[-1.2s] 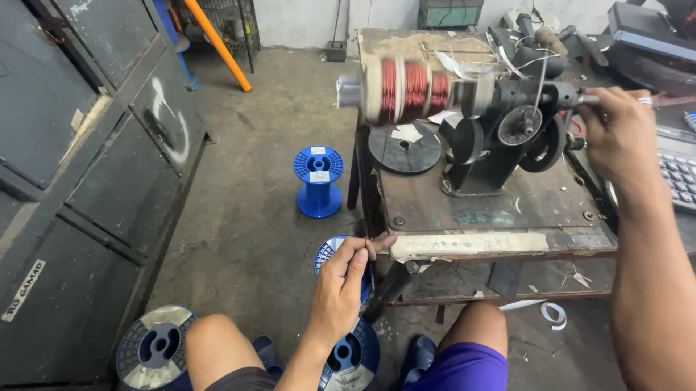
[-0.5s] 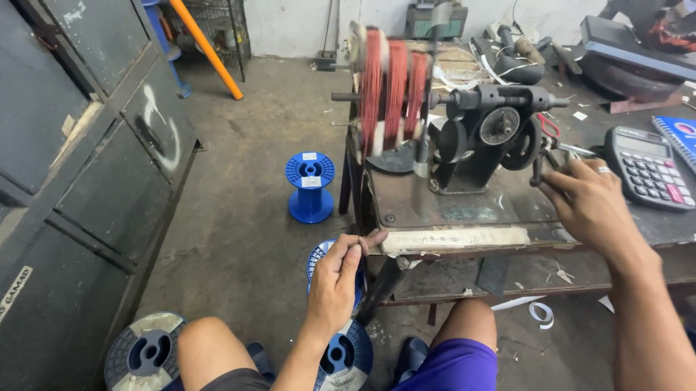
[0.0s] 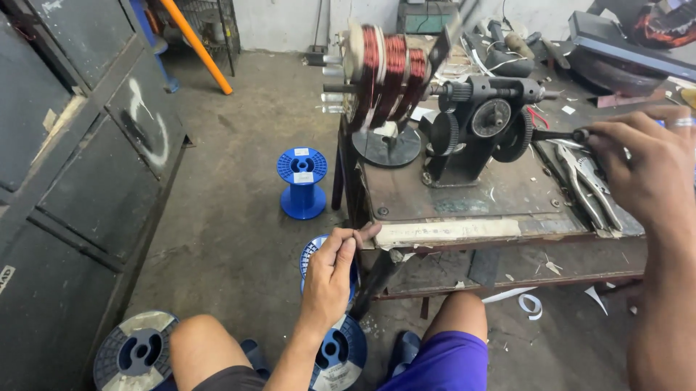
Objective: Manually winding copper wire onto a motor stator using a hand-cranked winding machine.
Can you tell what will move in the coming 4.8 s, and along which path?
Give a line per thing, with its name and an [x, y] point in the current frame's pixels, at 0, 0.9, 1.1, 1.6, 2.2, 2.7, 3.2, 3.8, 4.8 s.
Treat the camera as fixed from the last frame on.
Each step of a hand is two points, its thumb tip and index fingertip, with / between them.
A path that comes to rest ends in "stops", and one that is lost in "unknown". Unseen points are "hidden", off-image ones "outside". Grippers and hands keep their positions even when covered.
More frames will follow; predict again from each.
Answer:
black winding machine crank handle: [576, 136] [539, 134] [538, 138] [548, 171] [576, 114] [557, 94] [543, 134] [530, 171] [578, 127]
coil former wound with copper wire: [387, 76] [390, 92] [388, 83] [388, 75] [381, 86] [383, 87] [396, 83] [385, 84] [387, 79]
right hand: [593, 134]/[588, 127] [547, 139]/[528, 117] [525, 153]/[528, 165] [559, 180]/[555, 169] [594, 116]/[583, 106] [568, 94]/[563, 85] [542, 143]/[528, 123] [534, 182]/[532, 170] [597, 124]/[593, 121]

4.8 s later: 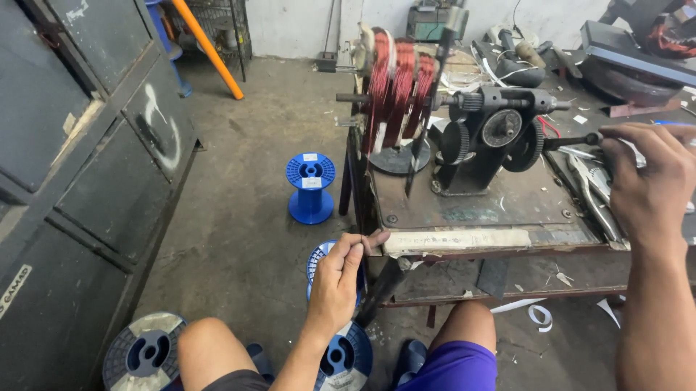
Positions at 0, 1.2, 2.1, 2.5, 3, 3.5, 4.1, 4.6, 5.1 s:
black winding machine crank handle: [589, 139] [565, 104] [561, 106] [550, 146] [547, 149] [543, 155] [542, 157] [540, 158] [529, 174]
coil former wound with copper wire: [397, 89] [394, 94] [397, 94] [393, 103] [390, 91] [385, 100] [388, 102] [389, 98] [392, 88]
right hand: [609, 136]/[605, 134] [578, 103]/[573, 102] [556, 110]/[554, 110] [555, 159]/[534, 131] [541, 153]/[532, 150] [532, 167]/[533, 175] [533, 167]/[530, 170] [529, 168]/[531, 174] [534, 182]/[532, 173]

